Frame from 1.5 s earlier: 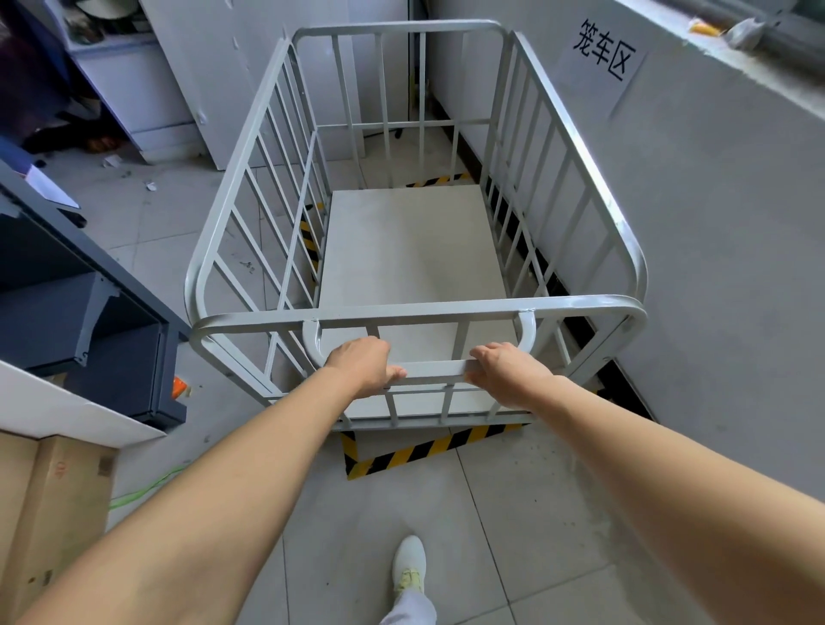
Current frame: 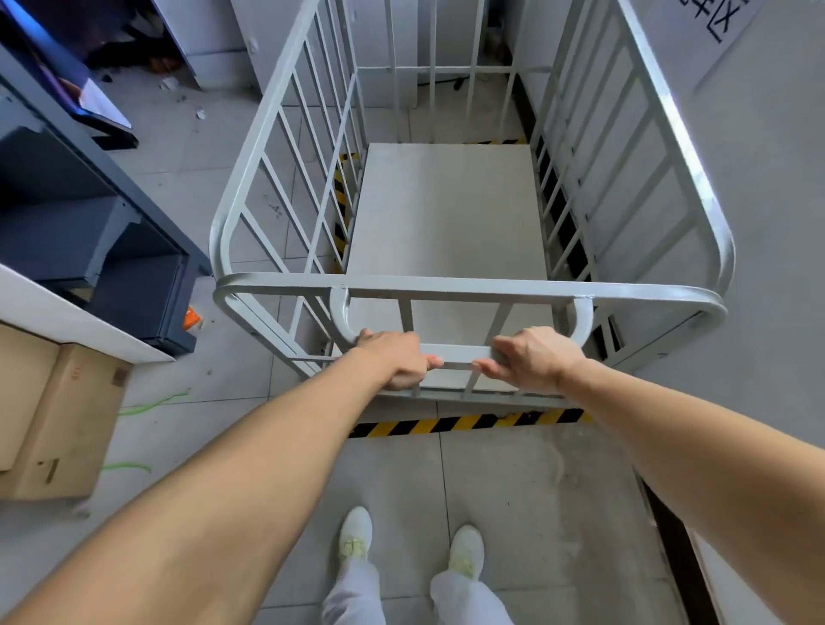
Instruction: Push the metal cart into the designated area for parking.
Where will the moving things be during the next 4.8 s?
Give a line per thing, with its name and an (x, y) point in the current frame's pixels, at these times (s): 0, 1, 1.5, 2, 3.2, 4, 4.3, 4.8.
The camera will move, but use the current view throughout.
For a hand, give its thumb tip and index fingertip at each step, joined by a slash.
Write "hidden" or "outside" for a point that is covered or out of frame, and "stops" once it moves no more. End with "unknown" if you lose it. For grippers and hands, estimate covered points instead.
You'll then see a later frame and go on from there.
white metal cage cart: (449, 213) (451, 213) (451, 213) (451, 213) (447, 219) (463, 224) (469, 230) (472, 228)
left hand: (437, 352)/(408, 348) (380, 281)/(382, 285) (164, 167)/(183, 172) (243, 152)/(257, 150) (262, 228)/(276, 227) (295, 235)/(312, 237) (290, 150)/(303, 156) (294, 71)/(307, 75)
right hand: (471, 361)/(507, 360) (418, 278)/(437, 282) (235, 192)/(263, 191) (293, 191)/(315, 198) (361, 294)/(411, 292) (379, 264)/(403, 265) (302, 172)/(317, 192) (295, 103)/(299, 113)

